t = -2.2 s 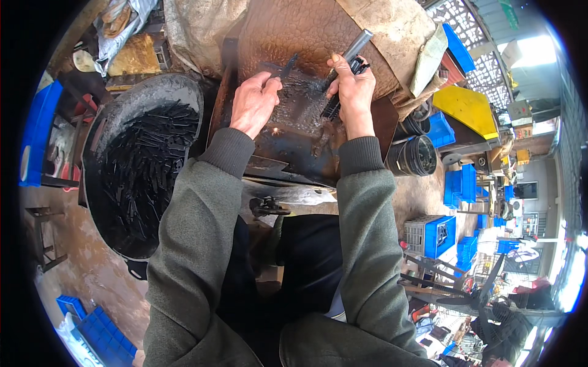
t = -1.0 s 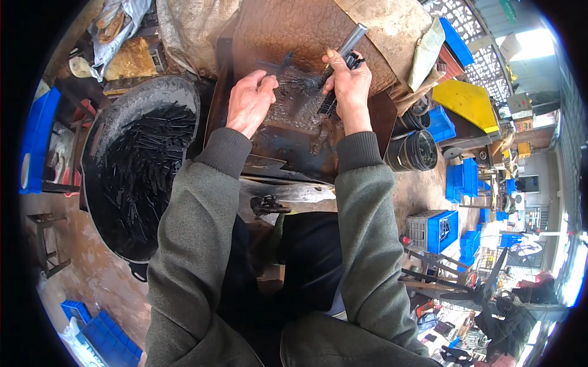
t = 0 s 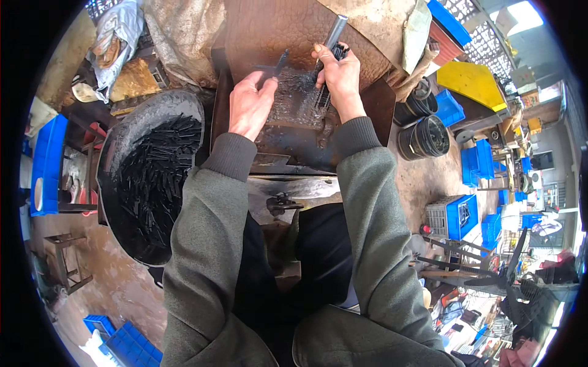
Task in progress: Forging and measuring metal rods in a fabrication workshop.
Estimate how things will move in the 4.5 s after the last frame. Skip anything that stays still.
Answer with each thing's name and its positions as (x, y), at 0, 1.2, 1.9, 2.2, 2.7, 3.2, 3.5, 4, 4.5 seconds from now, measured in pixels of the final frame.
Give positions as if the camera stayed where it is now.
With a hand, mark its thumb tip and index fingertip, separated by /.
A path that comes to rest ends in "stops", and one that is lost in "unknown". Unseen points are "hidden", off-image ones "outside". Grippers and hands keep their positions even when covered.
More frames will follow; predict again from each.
metal lever handle of the clamping jig: (332, 39) (310, 205) (309, 202) (309, 202) (309, 202) (309, 202) (309, 202) (309, 204) (338, 105)
bundle of dark metal blades: (330, 76) (322, 181) (336, 129) (342, 134) (350, 134) (361, 136) (354, 159) (318, 196) (348, 132)
slim dark metal blade: hidden hidden (331, 101) (325, 112) (341, 116) hidden hidden hidden hidden
slim dark metal blade: (277, 67) (279, 108) (308, 95) (279, 96) (285, 114) (291, 118) (283, 115) (282, 114) (280, 80)
left hand: (274, 80)/(272, 81) (273, 116)/(268, 115) (306, 105)/(310, 115) (275, 102)/(279, 105) (275, 120)/(283, 114) (282, 117)/(283, 113) (266, 106)/(265, 104) (261, 99)/(256, 101) (263, 75)/(262, 73)
right hand: (316, 46)/(322, 50) (318, 195)/(309, 180) (331, 101)/(326, 103) (338, 103)/(333, 108) (370, 98)/(359, 103) (368, 105)/(362, 108) (336, 146)/(334, 139) (307, 205)/(300, 186) (319, 114)/(321, 106)

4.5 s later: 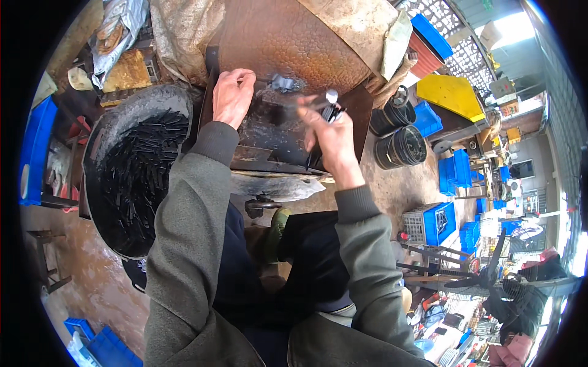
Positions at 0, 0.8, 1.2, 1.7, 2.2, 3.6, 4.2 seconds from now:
metal lever handle of the clamping jig: (319, 102) (315, 49) (315, 50) (315, 52) (315, 52) (315, 52) hidden
bundle of dark metal blades: (326, 128) (314, 85) (319, 89) (310, 97) (323, 116) (325, 134) (435, 293)
slim dark metal blade: (265, 82) (255, 73) (255, 71) (252, 70) (252, 70) (252, 70) hidden
left hand: (250, 74)/(249, 73) (242, 75)/(245, 75) (257, 77)/(263, 82) (260, 68)/(293, 78) (279, 54)/(301, 63) (312, 66)/(331, 81) (303, 67)/(315, 73)
right hand: (300, 111)/(303, 105) (305, 56)/(303, 59) (320, 58)/(317, 61) (327, 70)/(321, 72) (308, 109)/(307, 104) (332, 155)/(336, 163) (433, 305)/(429, 307)

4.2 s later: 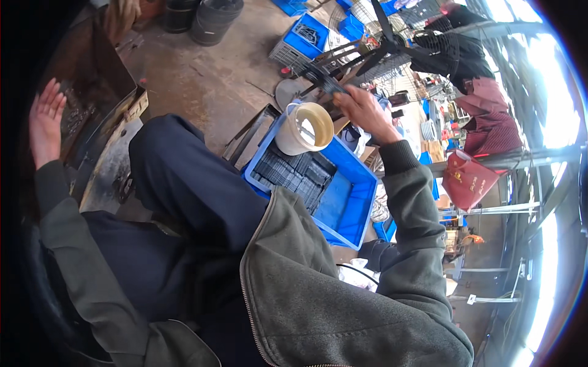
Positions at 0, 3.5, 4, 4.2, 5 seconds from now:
bundle of dark metal blades: (326, 83) (331, 196) hidden hidden hidden
right hand: (337, 95)/(338, 100) (330, 188)/(334, 189) (359, 178)/(362, 173) (368, 137)/(369, 131) unknown

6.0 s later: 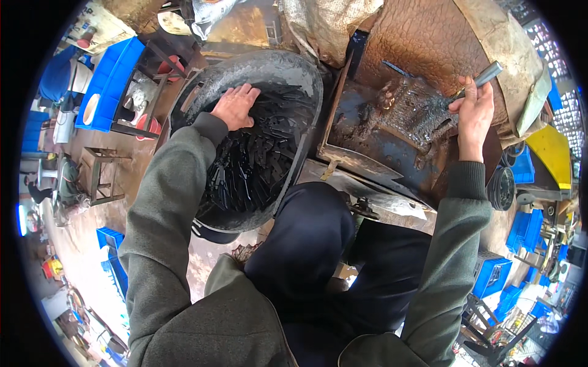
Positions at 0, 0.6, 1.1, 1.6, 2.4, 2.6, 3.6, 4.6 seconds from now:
metal lever handle of the clamping jig: (477, 82) (476, 82) (476, 79) (475, 78) (450, 163) (419, 219) (400, 227) (400, 227)
slim dark metal blade: (398, 70) (398, 70) (398, 70) (398, 70) (398, 70) hidden hidden (437, 149)
slim dark metal blade: hidden hidden hidden hidden (316, 63) (409, 84) (414, 105) (402, 126)
left hand: (248, 120)/(258, 90) (252, 164)/(248, 143) (273, 114)/(257, 114) (273, 106)/(259, 110) (321, 88)/(330, 95) (406, 103)/(409, 105) (415, 121)/(413, 122) (391, 128)/(398, 126)
right hand: (468, 78)/(468, 80) (467, 79)/(465, 84) (465, 79)/(466, 81) (465, 80)/(466, 81) (434, 163)/(437, 153) (415, 208)/(415, 195) (449, 146)/(446, 133) (460, 158)/(454, 147)

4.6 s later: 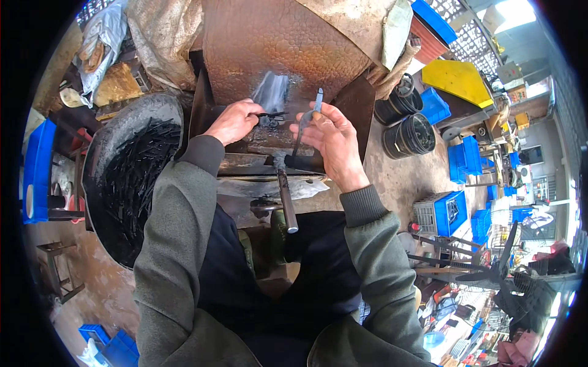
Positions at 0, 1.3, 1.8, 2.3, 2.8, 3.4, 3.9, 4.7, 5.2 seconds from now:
metal lever handle of the clamping jig: (287, 202) (292, 192) (315, 65) (309, 48) (309, 45) (311, 43) stops
slim dark metal blade: (307, 119) hidden (339, 67) (332, 52) (330, 52) (334, 51) (332, 49) stops
slim dark metal blade: (267, 115) (260, 108) (247, 73) (246, 70) stops
slim dark metal blade: hidden hidden hidden hidden hidden hidden hidden (126, 156) (146, 146)
left hand: (255, 120)/(262, 116) (235, 89)/(234, 94) (252, 87)/(249, 85) (228, 78)/(230, 80) (132, 150)/(125, 143) (141, 156)/(132, 140) (137, 157)/(131, 144) (126, 167)/(128, 158) (149, 156)/(152, 159)
right hand: (319, 113)/(311, 107) (288, 193)/(279, 174) (303, 68)/(307, 64) (300, 46)/(306, 45) stops

